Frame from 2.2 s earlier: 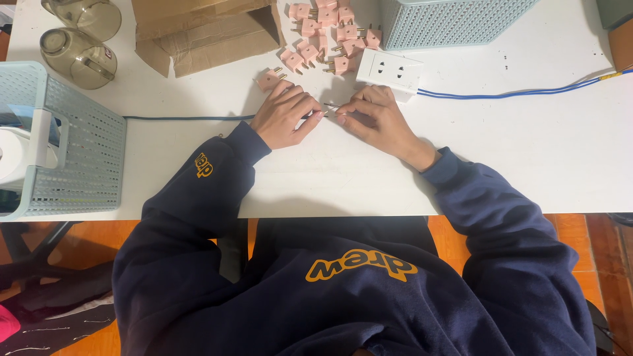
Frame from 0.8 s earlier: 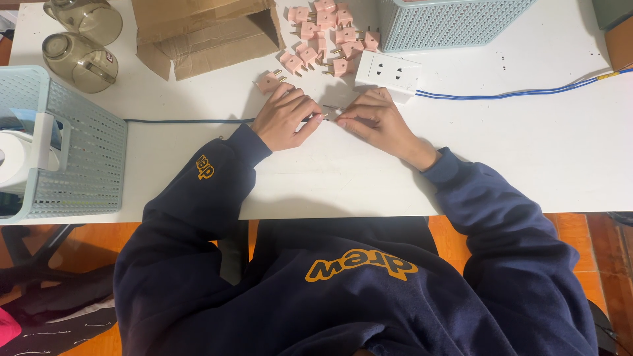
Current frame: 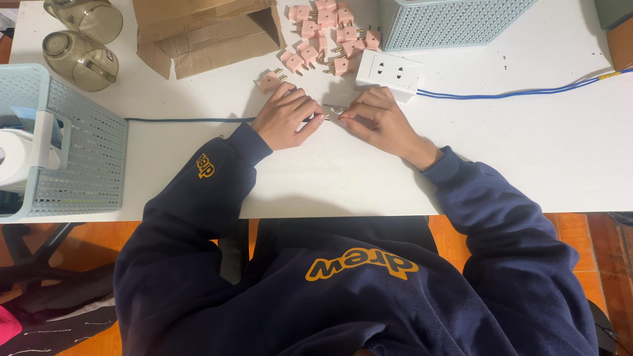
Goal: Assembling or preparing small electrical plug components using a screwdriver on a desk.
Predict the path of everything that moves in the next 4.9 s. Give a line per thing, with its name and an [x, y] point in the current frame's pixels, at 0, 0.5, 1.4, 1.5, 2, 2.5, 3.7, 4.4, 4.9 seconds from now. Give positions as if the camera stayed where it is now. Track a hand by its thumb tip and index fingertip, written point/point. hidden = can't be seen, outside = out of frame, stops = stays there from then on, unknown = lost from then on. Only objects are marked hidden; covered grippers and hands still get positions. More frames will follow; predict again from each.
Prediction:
clear-handled screwdriver: [345, 109] [345, 109] [345, 109] [345, 109] [345, 109] [359, 111] [395, 82] [385, 89] [366, 111]
pink two-pin plug: [269, 80] [269, 80] [269, 80] [269, 80] [269, 80] hidden [346, 125] [344, 135] [346, 139]
left hand: [323, 118]/[318, 117] [323, 118]/[318, 117] [323, 118]/[318, 117] [323, 119]/[318, 117] [321, 115]/[316, 115] [285, 76]/[283, 69] [354, 138]/[348, 119] [353, 149]/[346, 134] [348, 152]/[339, 132]
right hand: [341, 120]/[342, 116] [341, 121]/[342, 117] [340, 122]/[343, 119] [340, 122]/[343, 119] [340, 119]/[341, 114] [364, 117]/[374, 103] [399, 80]/[402, 48] [391, 92]/[397, 62] [375, 115]/[369, 83]

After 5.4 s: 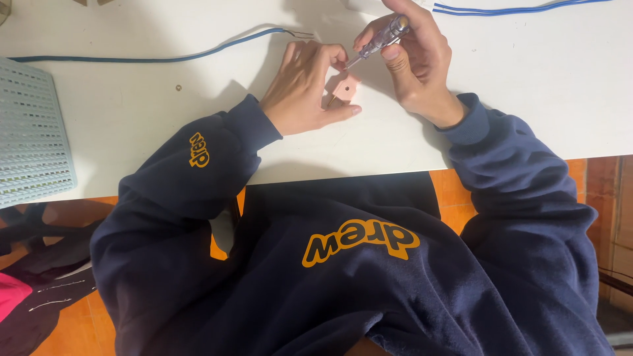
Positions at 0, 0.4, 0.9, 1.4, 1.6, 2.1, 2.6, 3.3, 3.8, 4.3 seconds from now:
clear-handled screwdriver: [379, 42] [372, 48] [361, 61] [357, 57] [356, 58] [352, 59] [349, 61] [351, 59] [356, 50] [353, 57]
pink two-pin plug: [344, 90] [342, 83] [340, 83] [342, 74] [341, 74] stops
left hand: [355, 109]/[339, 65] [344, 97]/[343, 63] [347, 93]/[341, 68] [344, 83]/[340, 67] [340, 77]/[338, 54] [344, 74]/[344, 53] [347, 84]/[341, 54] [341, 88]/[340, 59] [344, 88]/[332, 65] [341, 88]/[329, 66]
right hand: [389, 49]/[387, 1] [379, 53]/[371, 9] [377, 59]/[360, 30] [356, 47]/[351, 38] [365, 49]/[344, 40] [357, 52]/[345, 40] [349, 64]/[341, 38] [356, 57]/[348, 25] [367, 50]/[358, 15] [361, 56]/[349, 20]

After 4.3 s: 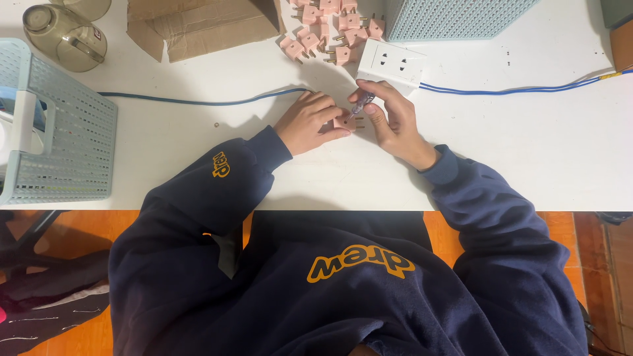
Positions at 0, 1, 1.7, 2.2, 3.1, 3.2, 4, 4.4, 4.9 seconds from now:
right hand: [366, 106]/[359, 81] [358, 110]/[354, 100] [367, 107]/[368, 85] [369, 106]/[360, 83] [369, 103]/[367, 74] [361, 107]/[360, 78] [365, 108]/[360, 90] [356, 116]/[356, 100] [357, 115]/[354, 101]

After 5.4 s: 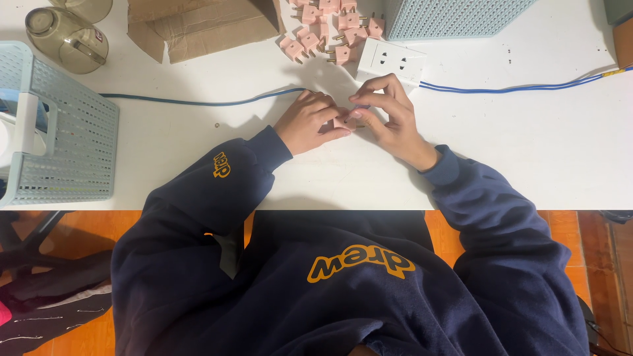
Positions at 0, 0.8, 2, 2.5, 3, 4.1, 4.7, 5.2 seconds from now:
clear-handled screwdriver: [359, 109] [358, 110] hidden [392, 123] [386, 131] [385, 127] [369, 123] [391, 90]
pink two-pin plug: [345, 122] [345, 122] [347, 117] [324, 81] [326, 86] [328, 90] [327, 90] [338, 112]
small dark screw: hidden hidden hidden [344, 113] [344, 113] [344, 113] [328, 107] hidden
left hand: [350, 134]/[342, 117] [350, 134]/[343, 118] [336, 108]/[348, 94] [308, 73]/[310, 66] [310, 77]/[312, 69] [312, 81]/[313, 72] [312, 80]/[314, 72] [331, 99]/[338, 101]
right hand: [358, 109]/[353, 95] [356, 115]/[353, 95] [410, 64]/[404, 61] [364, 126]/[353, 123] [352, 131]/[345, 119] [359, 122]/[344, 115] [343, 119]/[332, 110] [382, 90]/[382, 92]

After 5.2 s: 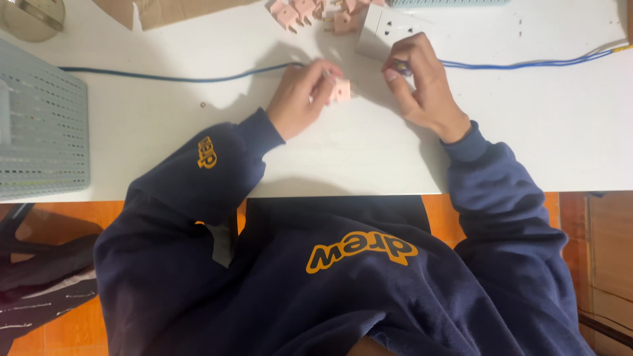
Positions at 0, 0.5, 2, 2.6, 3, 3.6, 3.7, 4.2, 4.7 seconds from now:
clear-handled screwdriver: [402, 67] [378, 59] [362, 62] stops
pink two-pin plug: [340, 91] [344, 102] stops
left hand: [334, 76]/[340, 78] [334, 89]/[336, 95] [344, 116]/[339, 98] [344, 114]/[337, 99] [344, 116]/[334, 100] [348, 97]/[334, 95] [348, 90]/[332, 89] [307, 58]/[303, 61] [318, 65]/[314, 69]
right hand: [393, 67]/[392, 70] [387, 66]/[385, 64] [350, 113]/[353, 89] [349, 115]/[349, 94] [352, 114]/[350, 95] [357, 93]/[353, 95] [358, 80]/[358, 83] [359, 74]/[366, 79] [347, 73]/[350, 68]

